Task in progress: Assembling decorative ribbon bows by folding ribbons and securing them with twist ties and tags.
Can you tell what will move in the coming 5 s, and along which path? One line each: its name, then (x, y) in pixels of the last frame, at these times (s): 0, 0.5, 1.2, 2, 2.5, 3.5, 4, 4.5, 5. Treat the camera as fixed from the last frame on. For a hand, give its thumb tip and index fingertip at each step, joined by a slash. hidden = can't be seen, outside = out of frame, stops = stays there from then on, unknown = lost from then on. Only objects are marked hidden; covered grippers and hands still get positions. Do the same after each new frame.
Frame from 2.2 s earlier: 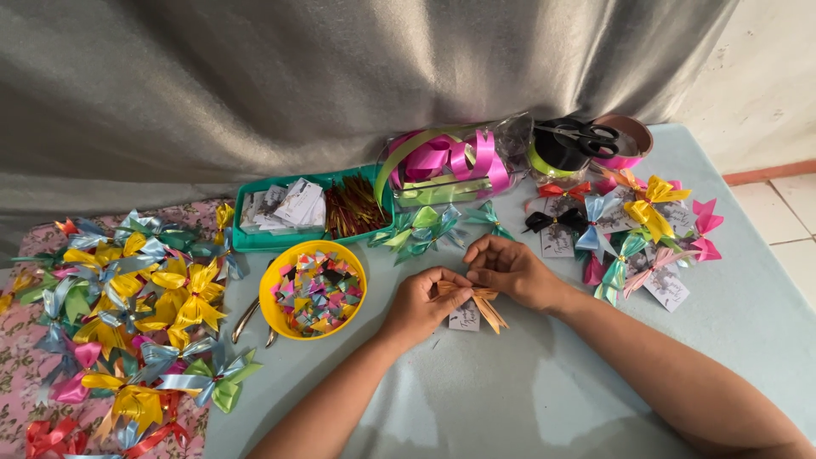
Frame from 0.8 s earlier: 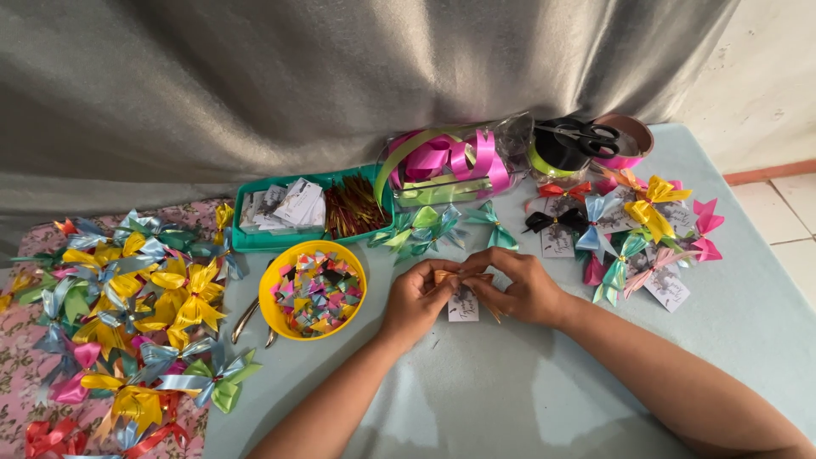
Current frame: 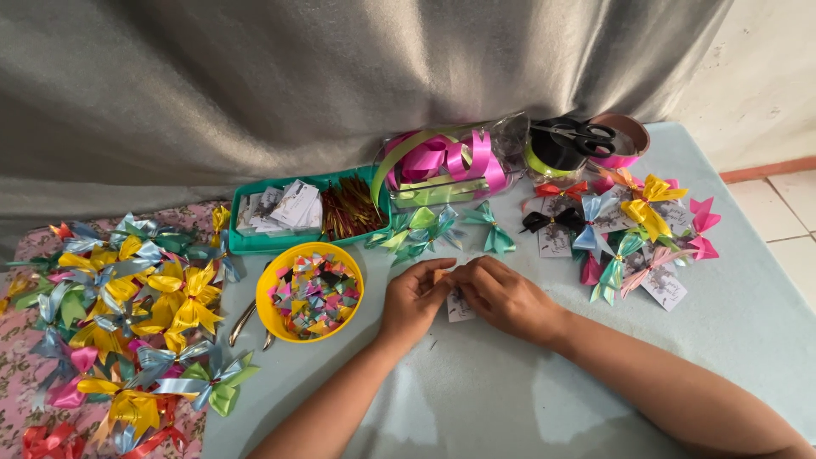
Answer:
orange ribbon bow with tag: (453, 275) (451, 273) (458, 273) (455, 272) (454, 274) (472, 265) (481, 244) (575, 219) (677, 240)
left hand: (449, 280)/(453, 263) (447, 275)/(446, 258) (453, 278)/(449, 253) (447, 270)/(443, 255) (451, 274)/(446, 263) (461, 291)/(437, 240) (448, 278)/(427, 243) (447, 277)/(435, 248) (445, 273)/(438, 250)
right hand: (460, 282)/(454, 280) (462, 283)/(455, 275) (464, 281)/(454, 276) (465, 290)/(474, 242) (460, 288)/(452, 267) (472, 265)/(468, 258) (487, 249)/(478, 239) (577, 208)/(561, 189) (691, 209)/(670, 215)

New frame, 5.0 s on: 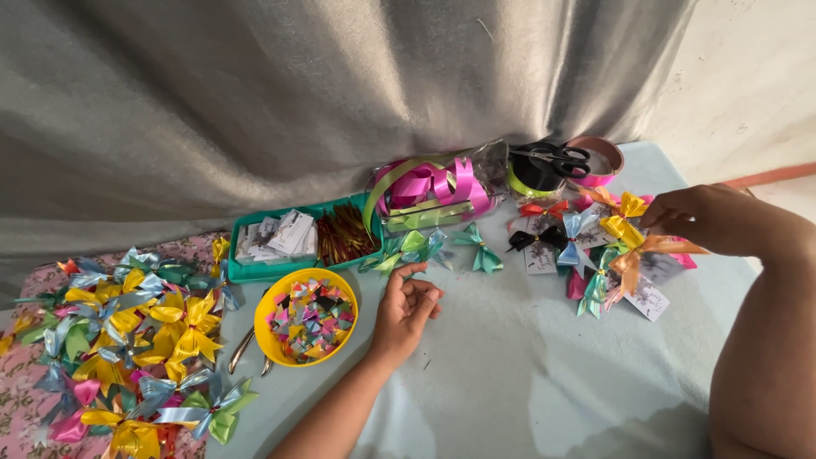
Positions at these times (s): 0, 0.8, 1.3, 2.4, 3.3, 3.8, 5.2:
orange ribbon bow with tag: (641, 251) (627, 261) stops
teal ribbon bow: (385, 260) (385, 260) (385, 260) (375, 255) (390, 256) (422, 263) (443, 304)
light green ribbon bow: (403, 251) (403, 251) (403, 251) (405, 250) (424, 257) (440, 254) (431, 262)
light blue ribbon bow: (435, 245) (435, 245) (435, 245) (435, 245) (453, 244) stops
left hand: (433, 291)/(427, 270) (433, 292)/(430, 274) (409, 281)/(403, 267) (421, 295)/(414, 268) (402, 287)/(401, 258) (413, 292)/(404, 275) (442, 309)/(444, 294)
right hand: (661, 222)/(644, 227) (579, 239)/(558, 211) (474, 286)/(465, 254) (481, 261)/(473, 256) (465, 271)/(459, 261) (464, 276)/(459, 255) (455, 293)/(453, 291)

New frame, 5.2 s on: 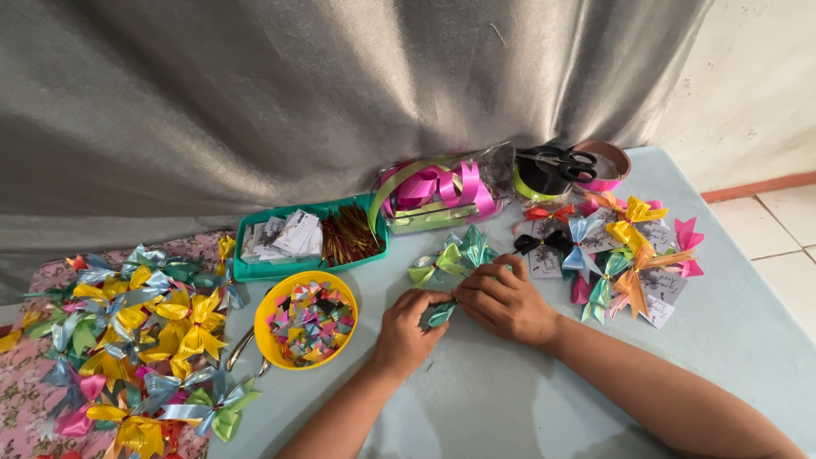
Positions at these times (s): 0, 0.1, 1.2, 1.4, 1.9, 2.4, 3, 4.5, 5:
right hand: (459, 298)/(457, 296) (459, 300)/(458, 299) (458, 306)/(457, 297) (460, 303)/(456, 299) (459, 301)/(456, 289) (463, 304)/(462, 298) (465, 301)/(473, 306) (460, 307)/(459, 297) (461, 300)/(460, 293)

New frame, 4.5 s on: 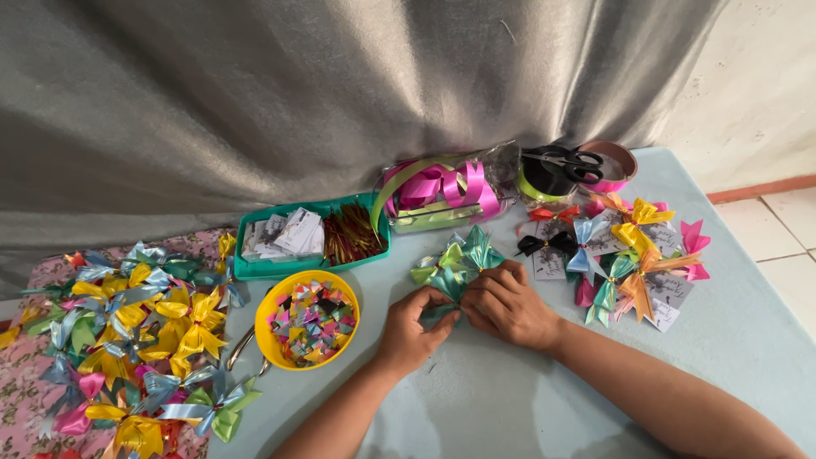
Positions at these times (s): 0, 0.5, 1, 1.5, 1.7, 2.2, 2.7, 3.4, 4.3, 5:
left hand: (459, 314)/(452, 305) (464, 312)/(451, 302) (456, 308)/(452, 300) (456, 308)/(447, 296) (456, 306)/(449, 297) (445, 302)/(442, 295) (449, 307)/(453, 298) (454, 309)/(460, 308) (439, 289)/(433, 287) (442, 293)/(441, 287)
right hand: (464, 308)/(463, 298) (464, 301)/(464, 293) (463, 308)/(467, 300) (463, 308)/(463, 299) (465, 307)/(477, 299) (464, 308)/(463, 307) (459, 327)/(457, 309) (468, 294)/(468, 294) (466, 302)/(466, 311) (472, 282)/(470, 302)

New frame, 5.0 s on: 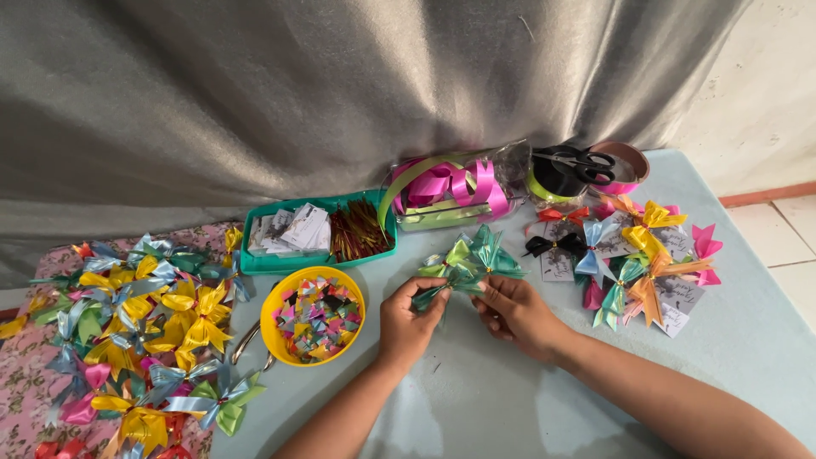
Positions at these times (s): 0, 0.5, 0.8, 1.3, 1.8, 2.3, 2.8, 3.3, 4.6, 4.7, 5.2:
teal ribbon bow: (451, 286) (448, 288) (450, 294) (471, 325) (459, 296) (450, 283) (444, 283) (450, 294) (451, 300) (449, 302) (437, 309)
left hand: (448, 293)/(448, 287) (440, 294)/(439, 289) (445, 299)/(447, 296) (469, 332)/(468, 315) (454, 302)/(457, 291) (441, 289)/(440, 277) (439, 290)/(435, 283) (450, 297)/(447, 290) (452, 295)/(450, 295) (452, 295)/(448, 295) (446, 298)/(443, 294)
right hand: (479, 283)/(475, 302) (463, 303)/(465, 322) (476, 299)/(476, 307) (481, 281)/(485, 285) (478, 297)/(464, 271) (472, 301)/(471, 302) (466, 307)/(458, 309) (467, 303)/(450, 282) (457, 326)/(459, 249) (452, 288)/(455, 248) (328, 239)/(307, 226)

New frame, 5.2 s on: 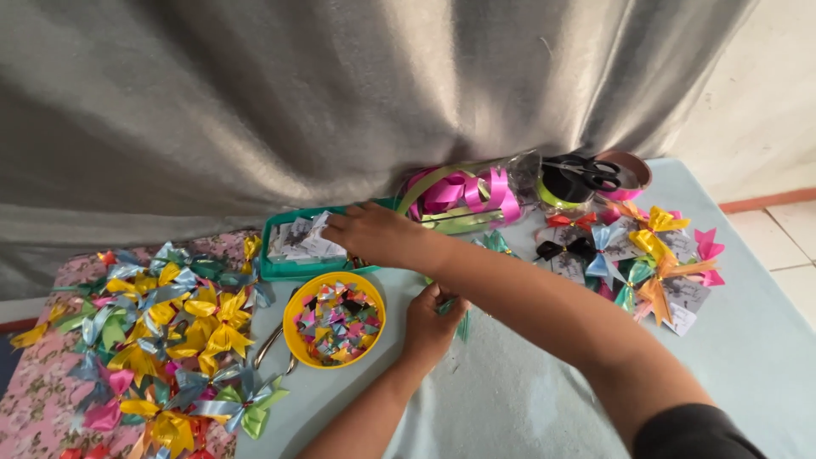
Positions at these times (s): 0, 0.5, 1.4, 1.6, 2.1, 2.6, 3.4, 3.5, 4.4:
teal ribbon bow: (455, 310) (456, 316) (458, 323) (443, 299) (459, 291) (477, 296) stops
white printed paper tag: hidden hidden (428, 269) (475, 317) (482, 325) stops
left hand: (465, 299)/(461, 295) (462, 308)/(462, 297) (459, 293)/(457, 293) (457, 285)/(456, 286) (456, 283)/(453, 284) (475, 295)/(475, 292) (471, 293)/(472, 295) (472, 293)/(474, 296) (470, 291)/(476, 288)
right hand: (349, 243)/(329, 231) (322, 229)/(316, 230) (421, 293)/(396, 254) (482, 332)/(465, 310) (483, 303)/(492, 282) (482, 299)/(486, 285) (484, 299)/(483, 290) stops

